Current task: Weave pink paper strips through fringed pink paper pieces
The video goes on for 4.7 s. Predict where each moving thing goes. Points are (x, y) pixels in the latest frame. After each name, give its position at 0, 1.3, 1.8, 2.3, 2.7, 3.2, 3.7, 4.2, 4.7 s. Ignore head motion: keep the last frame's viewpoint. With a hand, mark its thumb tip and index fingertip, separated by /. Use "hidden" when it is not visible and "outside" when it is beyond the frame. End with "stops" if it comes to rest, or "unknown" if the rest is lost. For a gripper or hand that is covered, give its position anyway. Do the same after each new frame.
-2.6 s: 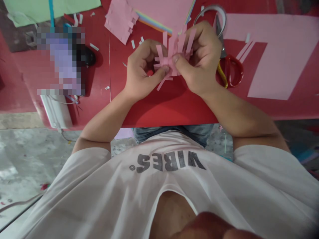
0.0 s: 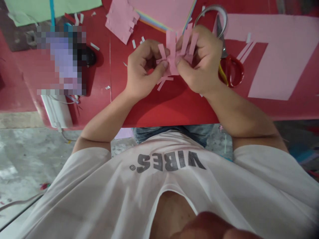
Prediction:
fringed pink paper piece with woven strips: (174, 56) (170, 52) (169, 51) (169, 53) (168, 54) (165, 60) (164, 62) (162, 59) (160, 55)
left hand: (167, 64)/(164, 58) (165, 57)/(158, 51) (165, 63)/(158, 49) (169, 57)/(158, 53) (168, 59)/(158, 53) (164, 59)/(155, 36) (165, 55)/(158, 40) (165, 52)/(157, 44) (150, 37)/(151, 34)
right hand: (176, 61)/(180, 58) (176, 59)/(181, 50) (176, 57)/(181, 50) (177, 58)/(181, 54) (176, 59)/(183, 55) (166, 69)/(176, 60) (166, 67)/(174, 66) (165, 74)/(172, 53) (172, 59)/(174, 45)

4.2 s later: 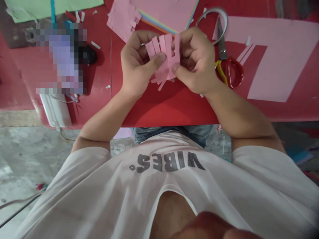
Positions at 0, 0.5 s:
left hand: (167, 53)/(159, 44) (153, 37)/(153, 34)
right hand: (166, 74)/(174, 53) (174, 60)/(176, 45)

